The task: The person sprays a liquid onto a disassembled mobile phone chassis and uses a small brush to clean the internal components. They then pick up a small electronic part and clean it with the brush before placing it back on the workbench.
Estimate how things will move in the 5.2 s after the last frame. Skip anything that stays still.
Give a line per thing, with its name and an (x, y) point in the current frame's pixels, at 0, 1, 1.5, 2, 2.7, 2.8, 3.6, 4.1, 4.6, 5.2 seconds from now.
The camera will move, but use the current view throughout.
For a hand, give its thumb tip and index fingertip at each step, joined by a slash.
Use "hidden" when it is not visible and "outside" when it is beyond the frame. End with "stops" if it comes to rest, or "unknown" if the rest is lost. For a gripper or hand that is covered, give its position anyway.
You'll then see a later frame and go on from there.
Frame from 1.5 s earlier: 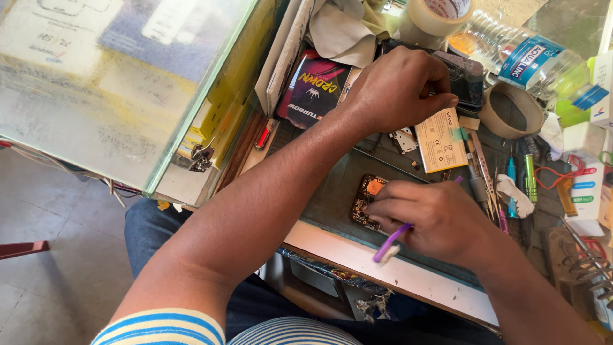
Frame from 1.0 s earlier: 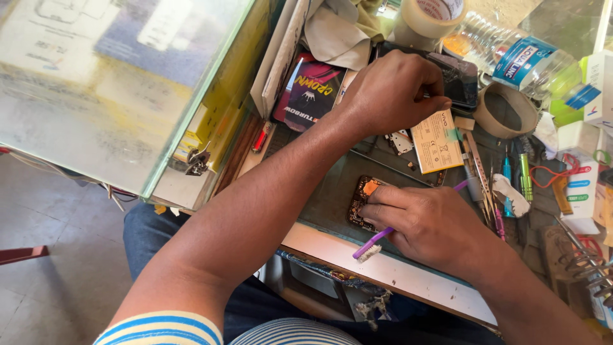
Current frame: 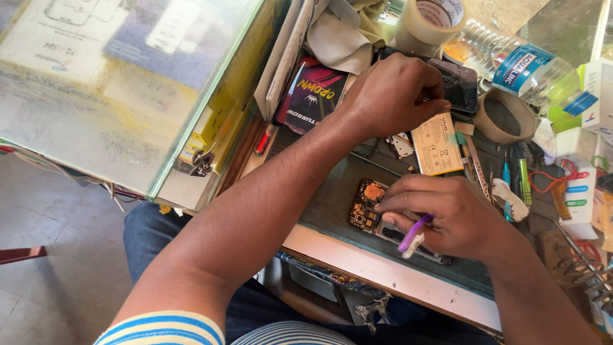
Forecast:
purple toothbrush: (421, 222) (514, 169) (521, 138) (463, 175) (458, 176) (461, 176) (542, 127) (528, 145) (535, 141) (539, 134)
small electronic part: (411, 168) (411, 168) (411, 168) (411, 168) (415, 168) (416, 170) (482, 129) (480, 127) (478, 123) (483, 111)
left hand: (443, 107)/(432, 100) (442, 106)/(429, 98) (433, 103)/(434, 97) (434, 104)/(434, 99) (439, 111)/(436, 104) (440, 113)/(437, 105) (482, 138)/(483, 128) (487, 131)/(487, 124) (485, 127)/(483, 125) (475, 110)/(474, 110)
right hand: (386, 225)/(381, 210) (470, 144)/(468, 138) (498, 125)/(497, 118) (440, 178)/(430, 165) (427, 188)/(430, 171) (426, 188)/(432, 170) (498, 124)/(499, 127) (491, 130)/(492, 132) (490, 128)/(495, 131) (500, 127)/(511, 111)

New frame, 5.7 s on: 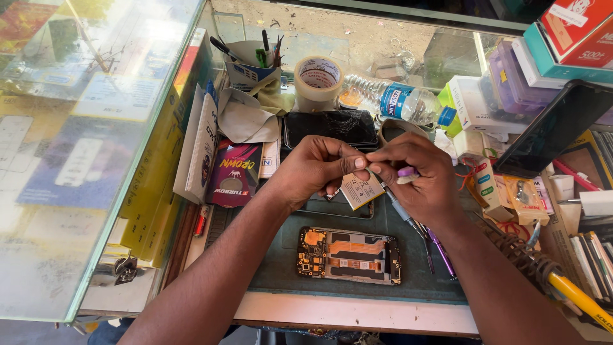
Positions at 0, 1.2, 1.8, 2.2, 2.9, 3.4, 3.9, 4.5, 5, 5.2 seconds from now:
purple toothbrush: (408, 173) (433, 147) (418, 163) (418, 164) (416, 162) (439, 148) (420, 160) (422, 160) (444, 148) (418, 159)
left hand: (362, 160)/(365, 167) (357, 155)/(358, 162) (359, 163)/(356, 170) (359, 167)/(357, 173) (356, 168)/(355, 172) (357, 170)/(355, 174) (356, 168)/(358, 171) stops
right hand: (371, 168)/(371, 155) (391, 150)/(400, 143) (371, 179)/(387, 171) (371, 181)/(385, 174) (371, 176)/(386, 170) (384, 153)/(397, 154) (373, 171)/(392, 164) (377, 170)/(391, 165) (383, 157)/(397, 155) (376, 175)/(388, 169)

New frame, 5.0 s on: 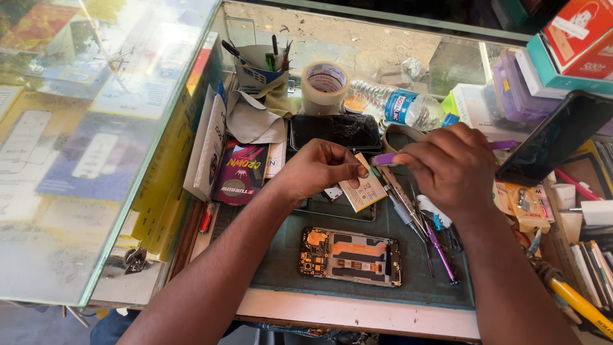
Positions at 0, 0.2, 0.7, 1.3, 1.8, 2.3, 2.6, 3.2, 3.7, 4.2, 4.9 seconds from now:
purple toothbrush: (445, 152) (420, 163) (432, 158) (431, 158) (438, 154) (416, 163) (417, 163) (418, 161) (428, 161) (440, 153) (428, 160)
right hand: (386, 160)/(399, 159) (378, 177)/(391, 171) (386, 167)/(398, 166) (383, 170)/(399, 165) (383, 165)/(397, 161) (373, 181)/(388, 173) (375, 178)/(391, 171) (378, 176)/(392, 170) (385, 171)/(396, 167) (387, 159)/(402, 158) (383, 166)/(400, 164)

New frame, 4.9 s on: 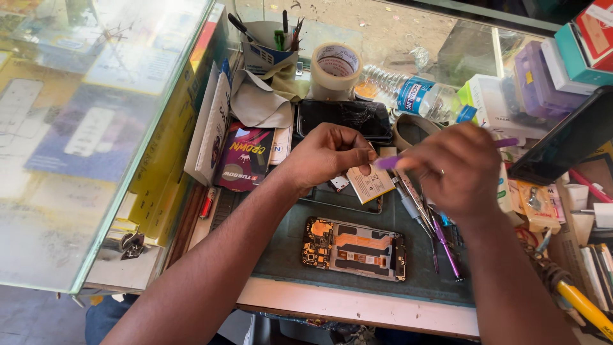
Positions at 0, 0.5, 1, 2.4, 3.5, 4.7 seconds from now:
purple toothbrush: (445, 152) (458, 144) (437, 153) (426, 186) (422, 184) (421, 182)
right hand: (397, 157)/(414, 155) (399, 147)/(416, 147) (391, 164)/(407, 160) (382, 166)/(388, 151) (384, 165)/(388, 150) (380, 166)/(384, 155)

